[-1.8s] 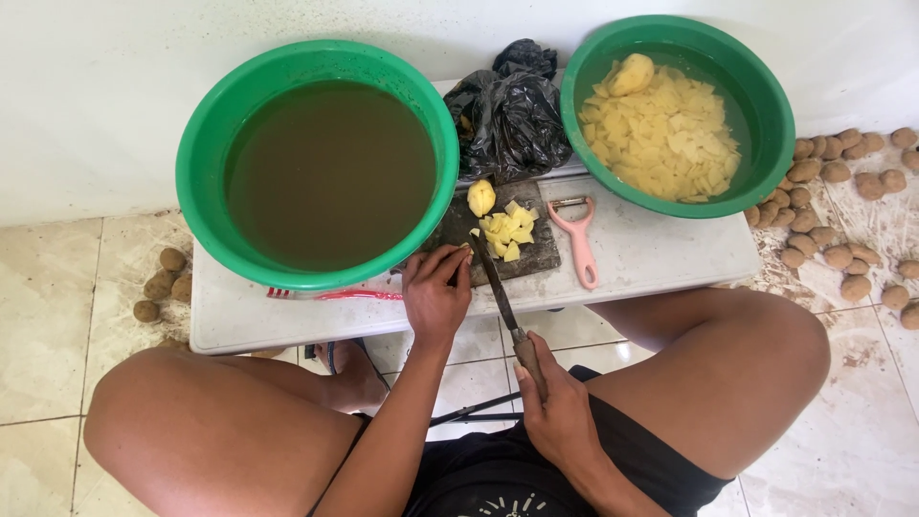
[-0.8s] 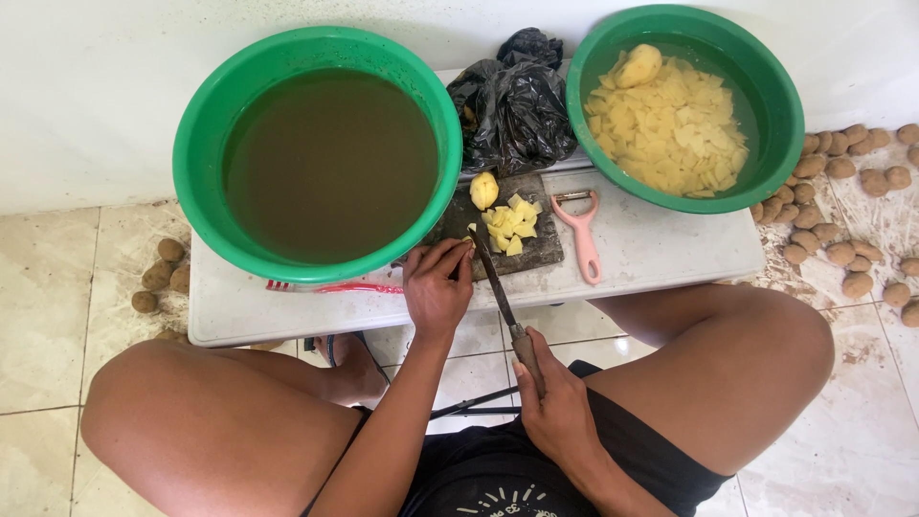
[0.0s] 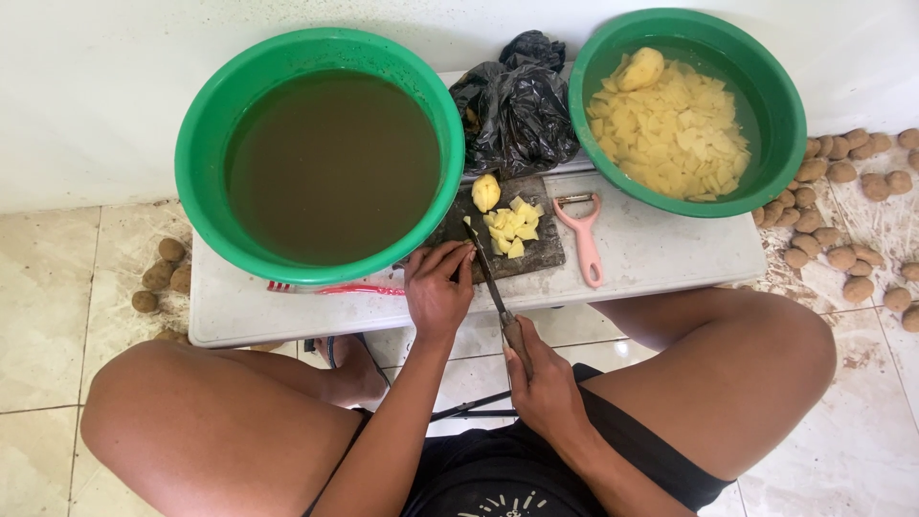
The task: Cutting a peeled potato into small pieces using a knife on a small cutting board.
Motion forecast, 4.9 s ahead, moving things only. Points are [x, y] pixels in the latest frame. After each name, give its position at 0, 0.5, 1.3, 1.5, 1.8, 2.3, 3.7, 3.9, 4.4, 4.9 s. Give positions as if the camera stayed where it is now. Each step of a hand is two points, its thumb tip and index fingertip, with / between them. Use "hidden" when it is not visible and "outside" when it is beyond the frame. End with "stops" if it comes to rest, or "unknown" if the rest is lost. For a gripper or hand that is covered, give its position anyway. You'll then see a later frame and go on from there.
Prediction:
kitchen knife with dark blade: [497, 299] [506, 313] [498, 305] [498, 307] [498, 305] [521, 304] [521, 291] [517, 290] [509, 295] [501, 298]
right hand: [508, 356]/[519, 318] [522, 371]/[525, 357] [509, 356]/[511, 340] [510, 363]/[515, 340] [509, 362]/[518, 332] [532, 361]/[547, 328] [535, 345]/[543, 320] [530, 342]/[540, 316] [523, 349]/[530, 325] [513, 355]/[527, 323]

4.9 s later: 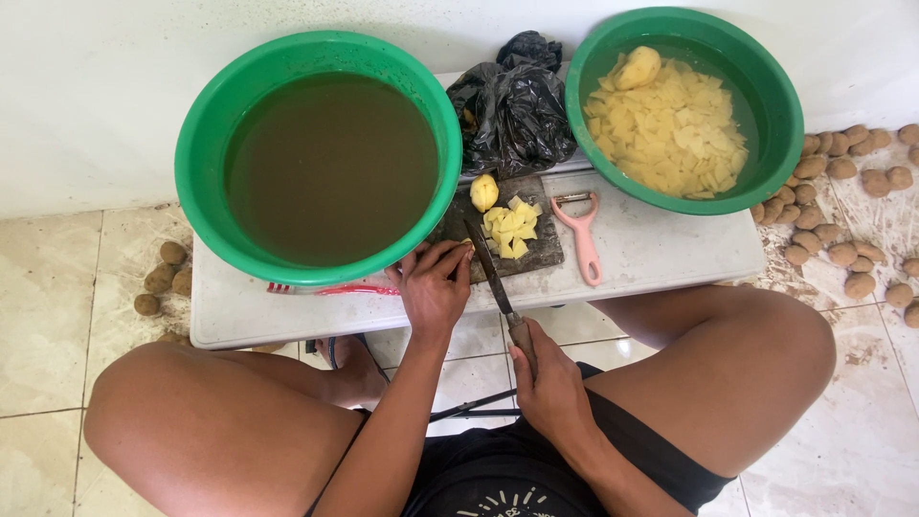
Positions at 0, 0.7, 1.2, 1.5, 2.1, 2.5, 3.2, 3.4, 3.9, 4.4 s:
kitchen knife with dark blade: [501, 297] [484, 275] [505, 304] [507, 304] [497, 300] [497, 298] [506, 313] [505, 311] [499, 302] [507, 313]
right hand: [514, 353]/[527, 322] [493, 325]/[508, 299] [517, 358]/[530, 324] [516, 361]/[530, 327] [509, 358]/[520, 323] [511, 351]/[524, 318] [519, 367]/[528, 333] [519, 368]/[531, 331] [514, 357]/[528, 324] [520, 369]/[531, 334]

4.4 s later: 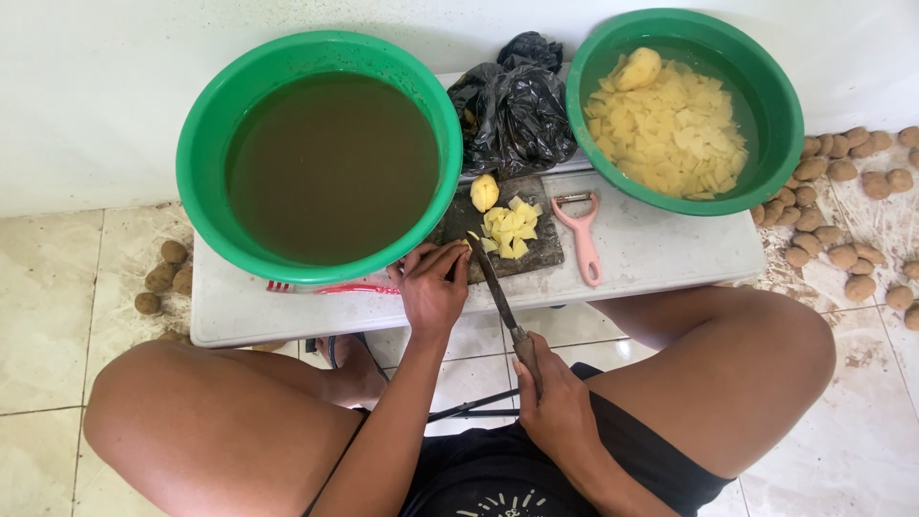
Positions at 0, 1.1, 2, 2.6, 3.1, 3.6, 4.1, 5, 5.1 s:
kitchen knife with dark blade: [507, 313] [508, 312] [501, 312] [557, 300] [593, 285] [511, 294] [495, 298] [505, 311] [505, 312]
left hand: [465, 251]/[464, 247] [462, 255]/[464, 247] [462, 255]/[462, 247] [523, 281]/[521, 255] [515, 257]/[513, 233] [459, 253]/[462, 247] stops
right hand: [520, 369]/[531, 334] [521, 367]/[533, 332] [514, 365]/[528, 330] [578, 342]/[579, 309] [628, 343]/[630, 305] [527, 355]/[537, 318] [509, 355]/[518, 316] [517, 369]/[529, 329] [514, 370]/[527, 330]

